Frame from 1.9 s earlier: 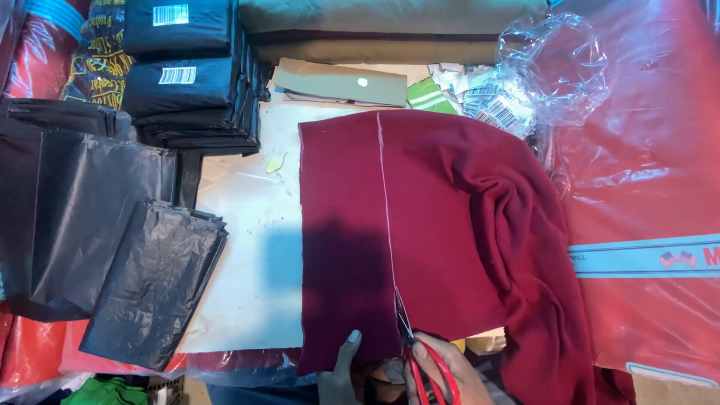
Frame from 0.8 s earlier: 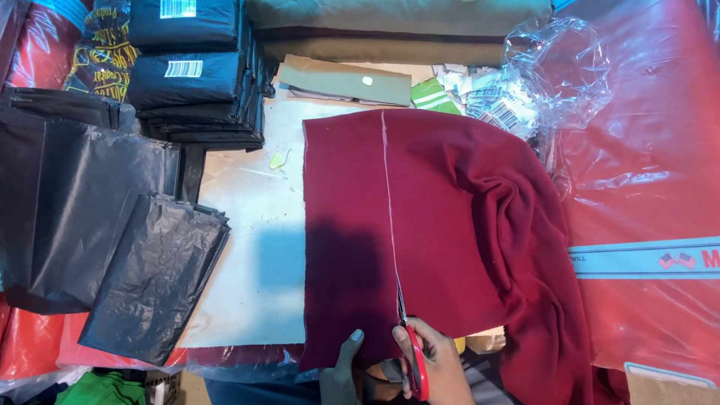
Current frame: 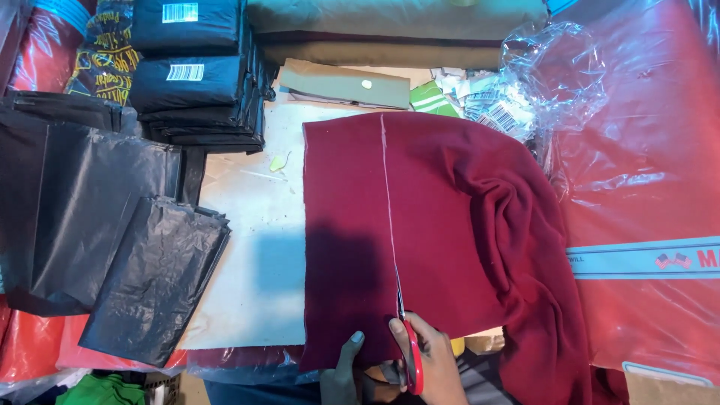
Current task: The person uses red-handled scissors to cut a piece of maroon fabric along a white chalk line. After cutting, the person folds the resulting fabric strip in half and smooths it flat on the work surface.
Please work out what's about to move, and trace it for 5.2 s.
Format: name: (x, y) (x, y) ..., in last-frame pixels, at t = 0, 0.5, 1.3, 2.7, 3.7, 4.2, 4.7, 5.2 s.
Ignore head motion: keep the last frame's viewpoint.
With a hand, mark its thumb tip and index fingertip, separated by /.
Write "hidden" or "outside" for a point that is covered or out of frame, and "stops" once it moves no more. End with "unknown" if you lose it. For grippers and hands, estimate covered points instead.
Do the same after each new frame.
red-handled scissors: (408, 331) (413, 339) (413, 324) (412, 323) (451, 331) (453, 330) (473, 334) (421, 333)
left hand: (376, 365)/(357, 336) (357, 352)/(346, 337) (389, 295)/(383, 255) (389, 296)/(383, 255) (372, 329)/(373, 323) (334, 297)/(335, 274) (354, 308)/(351, 298) (353, 302)/(352, 291)
right hand: (390, 320)/(387, 339) (399, 331)/(397, 354) (395, 311)/(401, 342) (393, 309)/(389, 334) (451, 354)/(456, 316) (453, 342)/(452, 320) (472, 343)/(474, 316) (421, 343)/(419, 322)

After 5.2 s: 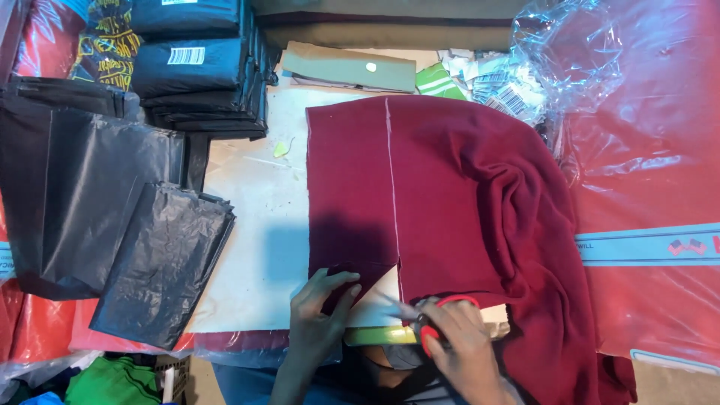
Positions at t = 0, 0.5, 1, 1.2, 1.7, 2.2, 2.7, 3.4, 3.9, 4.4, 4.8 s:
red-handled scissors: (425, 318) (435, 325) (428, 329) (420, 321) (410, 307) (409, 309) (408, 302) (408, 291) (407, 294) (406, 287) (406, 288)
left hand: (357, 287)/(356, 276) (354, 290)/(361, 281) (387, 291)/(370, 265) (379, 287)/(370, 276) (386, 292)/(376, 285) (383, 294)/(393, 259) (384, 294)/(392, 267) stops
right hand: (425, 328)/(422, 307) (444, 344)/(435, 318) (416, 328)/(413, 347) (408, 303)/(396, 332) (394, 295)/(403, 327) (389, 297)/(390, 324) (385, 287)/(398, 321) (385, 276)/(399, 310) (386, 280)/(395, 315) (383, 271)/(392, 306) (384, 271)/(394, 308)

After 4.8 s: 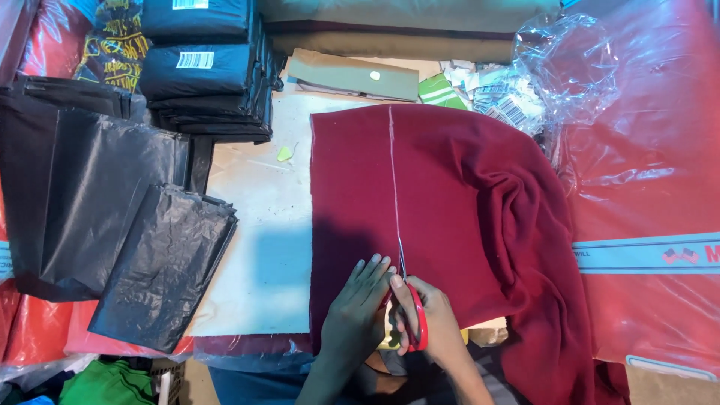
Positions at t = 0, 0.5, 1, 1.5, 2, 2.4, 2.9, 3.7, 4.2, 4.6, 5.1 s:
red-handled scissors: (411, 291) (409, 284) (411, 285) (409, 280) (411, 279) (409, 276) (409, 275) (411, 279) (477, 307) (475, 316) (447, 332)
left hand: (391, 296)/(394, 270) (389, 296)/(393, 270) (389, 294)/(394, 271) (384, 296)/(392, 272) (387, 296)/(391, 272) (386, 297)/(391, 272) (382, 297)/(390, 273) (382, 296)/(389, 269) (377, 318)/(374, 266) (373, 318)/(374, 278) (380, 317)/(386, 291)
right hand: (388, 275)/(398, 311) (389, 270)/(391, 303) (395, 269)/(401, 305) (390, 264)/(395, 302) (394, 262)/(399, 301) (390, 261)/(397, 296) (391, 255)/(398, 297) (391, 268)/(407, 300) (466, 330)/(478, 296) (476, 336)/(470, 303) (452, 345)/(442, 316)

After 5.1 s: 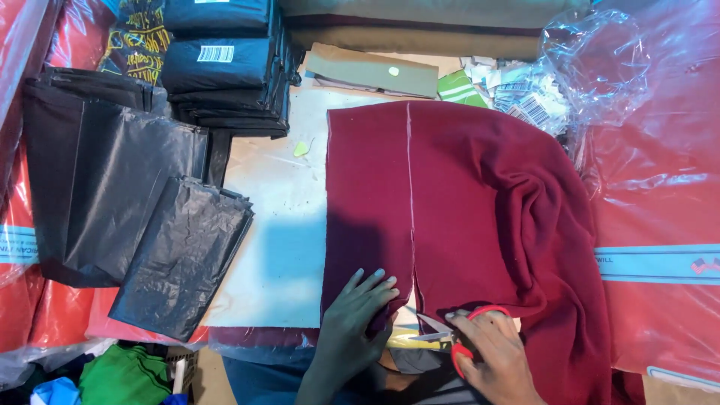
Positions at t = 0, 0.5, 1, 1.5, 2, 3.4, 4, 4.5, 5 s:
red-handled scissors: (458, 334) (462, 328) (464, 332) (464, 331) (457, 325) (473, 271) (460, 294) (457, 301) (443, 284)
maroon fabric with chalk line: (462, 230) (462, 229) (463, 231) (463, 230) (462, 231) (460, 228) (460, 214) (460, 224) (461, 228)
left hand: (391, 316)/(397, 291) (387, 319)/(399, 291) (391, 323)/(400, 291) (392, 327)/(404, 294) (387, 340)/(404, 295) (447, 101)/(441, 103) (413, 209)/(414, 179) (408, 279)/(412, 234) (409, 264)/(399, 237)
right hand: (463, 347)/(453, 318) (458, 335)/(451, 309) (463, 336)/(456, 313) (466, 330)/(455, 315) (465, 330)/(453, 306) (455, 275)/(470, 250) (438, 315)/(461, 270) (428, 322)/(456, 278) (437, 287)/(418, 279)

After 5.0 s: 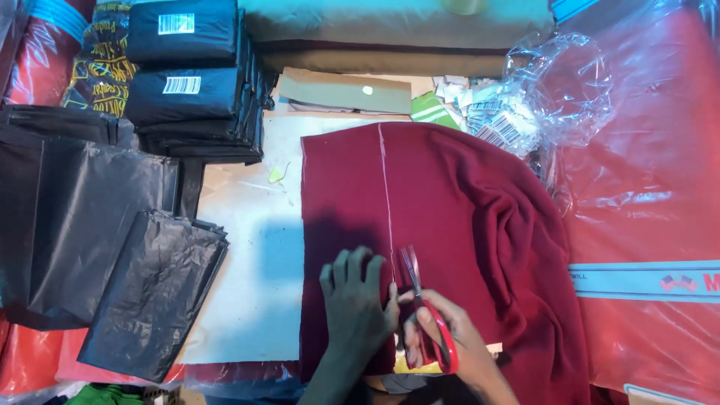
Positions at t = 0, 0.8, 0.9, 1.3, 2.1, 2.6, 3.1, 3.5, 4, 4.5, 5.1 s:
red-handled scissors: (424, 308) (410, 302) (409, 300) (404, 293) (400, 293) (399, 287) (400, 286) (398, 279) (399, 282) (398, 271) (401, 270)
left hand: (392, 288)/(379, 261) (384, 264)/(375, 263) (383, 265)/(374, 263) (386, 260)/(378, 247) (384, 263)/(380, 259) (382, 261)/(378, 257) (382, 258)/(381, 251) (382, 262)/(385, 246) (383, 259)/(382, 248) (385, 262)/(382, 254) (383, 260)/(383, 258)
right hand: (418, 312)/(400, 303) (401, 289)/(396, 317) (400, 288)/(395, 316) (392, 281)/(393, 307) (388, 280)/(388, 307) (385, 275)/(386, 303) (384, 275)/(388, 301) (384, 266)/(385, 295) (386, 271)/(382, 296) (383, 264)/(376, 285) (391, 260)/(379, 282)

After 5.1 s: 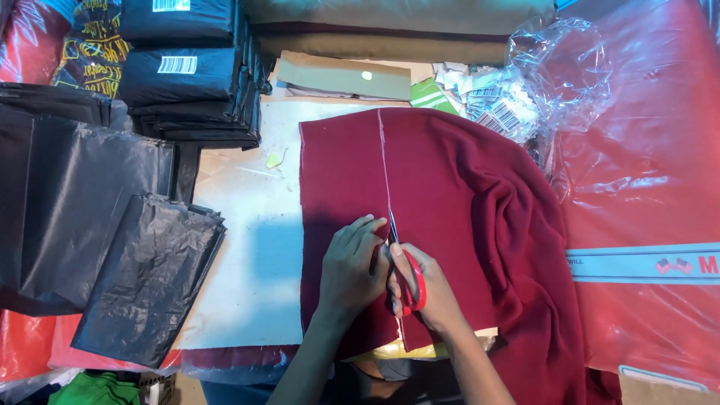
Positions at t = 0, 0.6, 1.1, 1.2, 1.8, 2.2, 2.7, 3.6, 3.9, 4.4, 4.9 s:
red-handled scissors: (402, 255) (401, 254) (401, 246) (400, 248) (402, 249) (401, 247) (402, 247) (401, 239) (402, 232) (402, 249) (456, 287)
left hand: (383, 246)/(383, 243) (385, 246)/(383, 244) (385, 246)/(385, 245) (383, 249)/(386, 234) (383, 247)/(383, 247) (383, 247)/(385, 240) (384, 247)/(386, 241) (382, 246)/(383, 247) (382, 248)/(384, 245) (383, 249)/(381, 247) (401, 302)/(390, 245)
right hand: (392, 245)/(380, 267) (387, 244)/(380, 267) (387, 236)/(379, 257) (386, 235)/(389, 265) (390, 235)/(388, 263) (385, 235)/(384, 262) (389, 232)/(387, 260) (389, 225)/(386, 254) (388, 215)/(387, 249) (389, 240)/(391, 267) (430, 303)/(461, 277)

